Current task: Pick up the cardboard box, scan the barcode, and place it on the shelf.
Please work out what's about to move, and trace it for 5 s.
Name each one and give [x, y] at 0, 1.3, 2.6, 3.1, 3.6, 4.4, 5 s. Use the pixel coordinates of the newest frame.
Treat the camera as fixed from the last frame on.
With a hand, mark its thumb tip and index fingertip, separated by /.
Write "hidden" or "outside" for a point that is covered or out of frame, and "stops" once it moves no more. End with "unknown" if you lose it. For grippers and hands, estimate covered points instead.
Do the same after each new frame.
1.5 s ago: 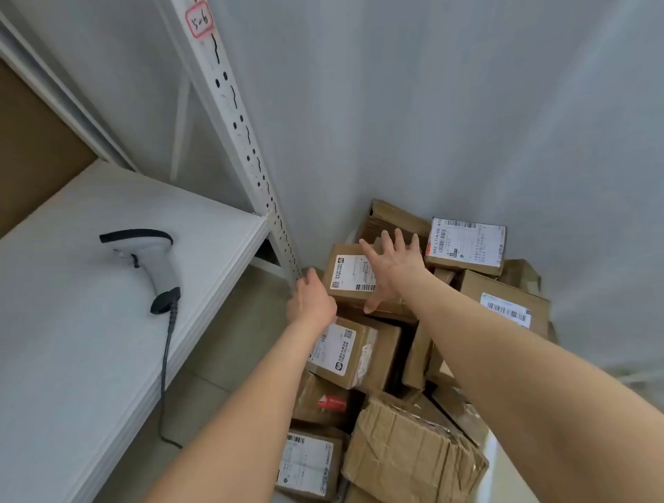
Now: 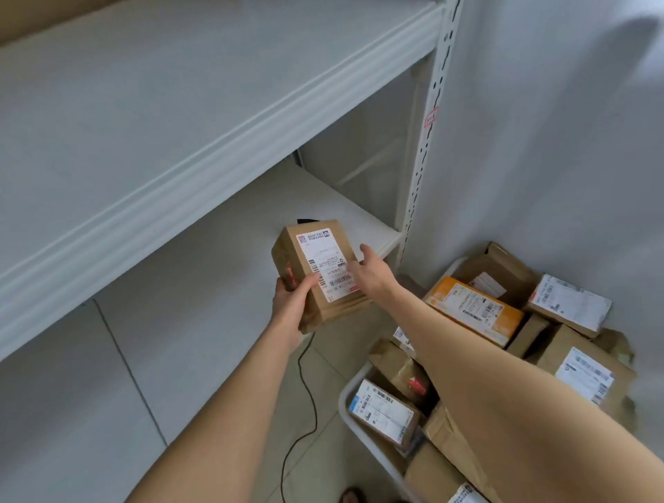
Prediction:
handheld barcode scanner: [307, 221] [375, 254] [622, 314] [604, 373] [622, 332] [644, 261] [650, 212]
cardboard box with red sticker: [320, 270] [298, 275] [527, 387] [420, 317] [384, 242] [352, 166] hidden
left hand: [317, 275]/[301, 275] [281, 269]/[280, 280] [487, 460]/[383, 349] [400, 397]/[308, 292] [372, 333]/[290, 250] [331, 281]/[246, 201] [297, 258]/[201, 175]
right hand: [345, 261]/[359, 247] [353, 271]/[362, 274] outside unknown

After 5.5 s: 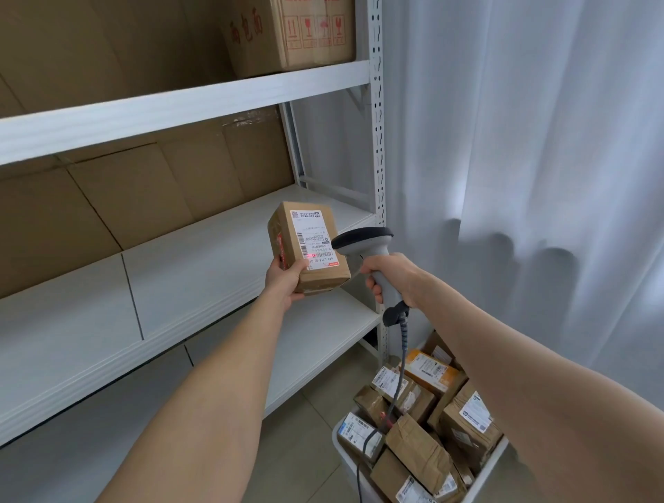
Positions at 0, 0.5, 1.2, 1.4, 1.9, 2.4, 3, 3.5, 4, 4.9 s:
handheld barcode scanner: [378, 262] [367, 217] [333, 182] [330, 184] [334, 185] [323, 186] [337, 190] [331, 187] [365, 206] [498, 365]
cardboard box with red sticker: [309, 245] [300, 214] [311, 197] [310, 199] [303, 208] [298, 216] [308, 212] [310, 203] stops
left hand: [307, 262]/[292, 254] [295, 219]/[286, 223] [305, 185]/[301, 197] [306, 186]/[305, 199] [288, 192]/[287, 202] [276, 196]/[275, 201] [298, 190]/[272, 202] [316, 197]/[307, 193] [314, 196]/[306, 191] [446, 346]/[438, 340]
right hand: [362, 271]/[364, 276] [352, 222]/[355, 221] [322, 184]/[327, 184] [321, 187]/[325, 185] [323, 185]/[328, 188] [312, 187]/[317, 188] [328, 189]/[333, 191] [322, 187]/[326, 187] [355, 206]/[358, 206] [486, 359]/[489, 362]

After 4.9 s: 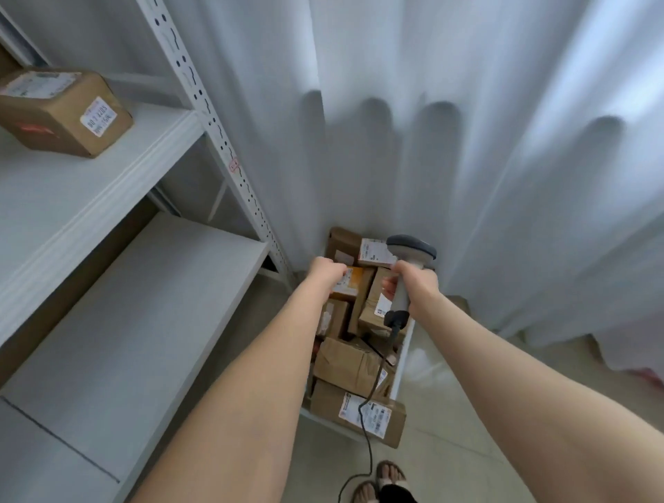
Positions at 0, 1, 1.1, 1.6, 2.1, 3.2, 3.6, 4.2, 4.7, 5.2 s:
handheld barcode scanner: [407, 273] [415, 309] [414, 310] [413, 308] [361, 259] [141, 246] [119, 246] [75, 228] [24, 128] [32, 83]
wide creased cardboard box: [380, 304] [389, 302] [389, 303] [381, 296] [306, 251] [67, 274] [43, 274] [1, 275] outside outside
left hand: [346, 271]/[335, 263] [379, 305]/[363, 303] [378, 305]/[365, 302] [367, 297]/[353, 293] [291, 255]/[261, 252] [40, 294]/[15, 294] [13, 295]/outside outside outside outside
right hand: [392, 270]/[396, 272] [405, 301]/[408, 306] [404, 304]/[406, 307] [399, 303]/[406, 305] [340, 260]/[351, 259] [110, 257]/[119, 272] [78, 259]/[89, 271] [43, 239]/[49, 253] outside outside/[23, 87]

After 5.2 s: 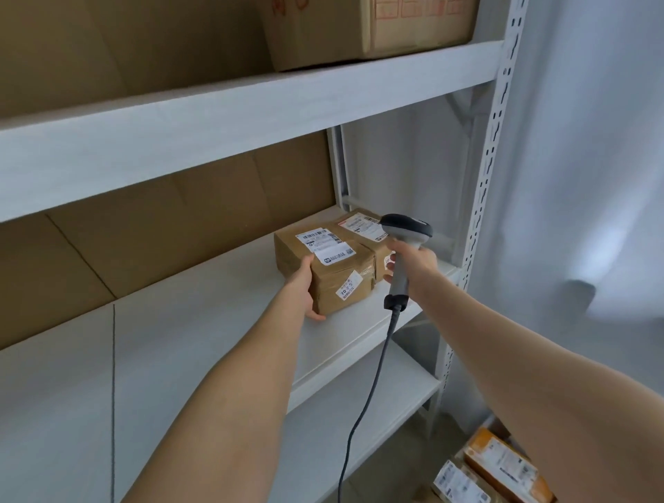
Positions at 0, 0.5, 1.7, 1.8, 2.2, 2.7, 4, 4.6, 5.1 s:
handheld barcode scanner: [403, 253] [399, 249] [650, 443] outside outside outside outside outside outside
wide creased cardboard box: [324, 263] [333, 248] [337, 253] stops
left hand: [318, 253]/[318, 280] [321, 239]/[327, 262] [500, 372]/[475, 359] [547, 413]/[513, 391] outside/[589, 501] outside outside outside outside
right hand: [385, 248]/[393, 252] [382, 238]/[391, 248] [612, 421]/[624, 428] outside outside outside outside outside outside

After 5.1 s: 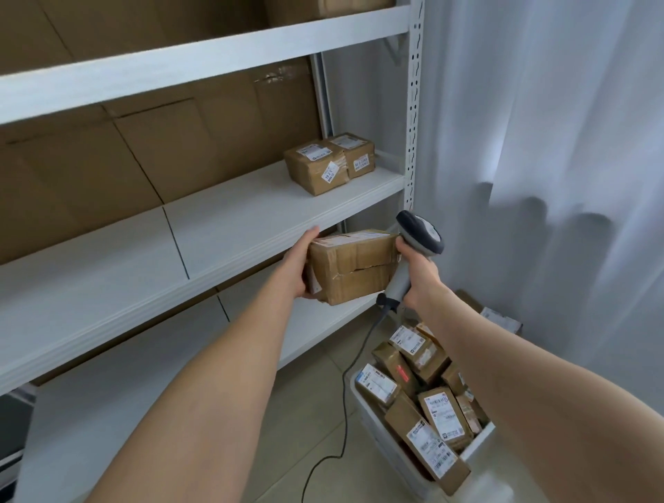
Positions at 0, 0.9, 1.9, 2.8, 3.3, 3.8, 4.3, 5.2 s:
handheld barcode scanner: [411, 255] [366, 244] [343, 245] [311, 189] [290, 163] [293, 162] [301, 161] [439, 251]
worn taped cardboard box: [352, 265] [312, 239] [287, 226] [259, 193] [257, 172] [269, 176] [275, 177] [284, 180]
left hand: [321, 225]/[328, 251] [303, 242]/[291, 241] [281, 227]/[270, 228] [247, 183]/[247, 204] [249, 161]/[257, 181] [266, 168]/[269, 184] [261, 165]/[254, 167] [404, 239]/[406, 240]
right hand: [394, 239]/[404, 249] [347, 249]/[349, 246] [329, 246]/[329, 249] [290, 185]/[304, 191] [271, 159]/[288, 168] [279, 160]/[292, 166] [290, 159]/[295, 161] [426, 242]/[425, 250]

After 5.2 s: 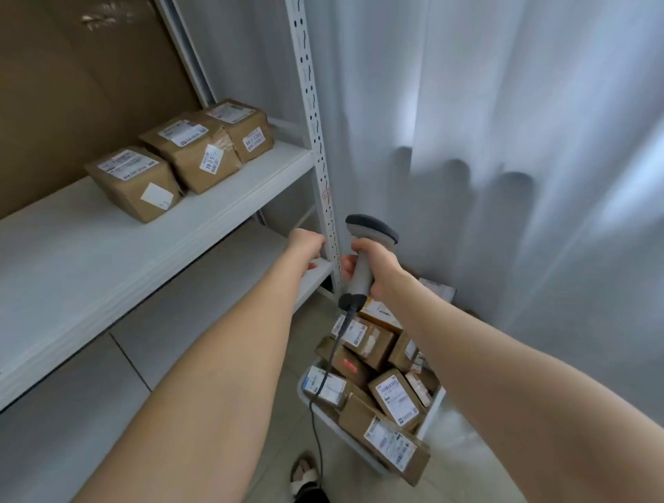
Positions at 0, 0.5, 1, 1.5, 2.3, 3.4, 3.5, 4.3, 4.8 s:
handheld barcode scanner: [364, 254] [475, 308] [492, 279] [473, 289] [458, 288] [453, 267] [445, 267] [205, 260] [141, 261]
small box with full-face white label: [438, 291] [438, 291] [438, 291] [438, 291] [431, 287] [403, 247] [394, 243] [156, 261] [109, 264]
left hand: [320, 241]/[323, 240] [424, 296]/[416, 294] [439, 278]/[431, 278] [431, 285]/[421, 286] [415, 280]/[412, 281] [401, 252]/[385, 247] [398, 252]/[363, 241] [163, 279]/[130, 260] [116, 282]/[84, 269]
right hand: [347, 245]/[348, 254] [458, 299]/[455, 304] [476, 271]/[474, 278] [461, 287]/[465, 288] [446, 286]/[449, 289] [435, 268]/[435, 268] [425, 271]/[423, 270] [185, 270]/[185, 273] [117, 271]/[126, 272]

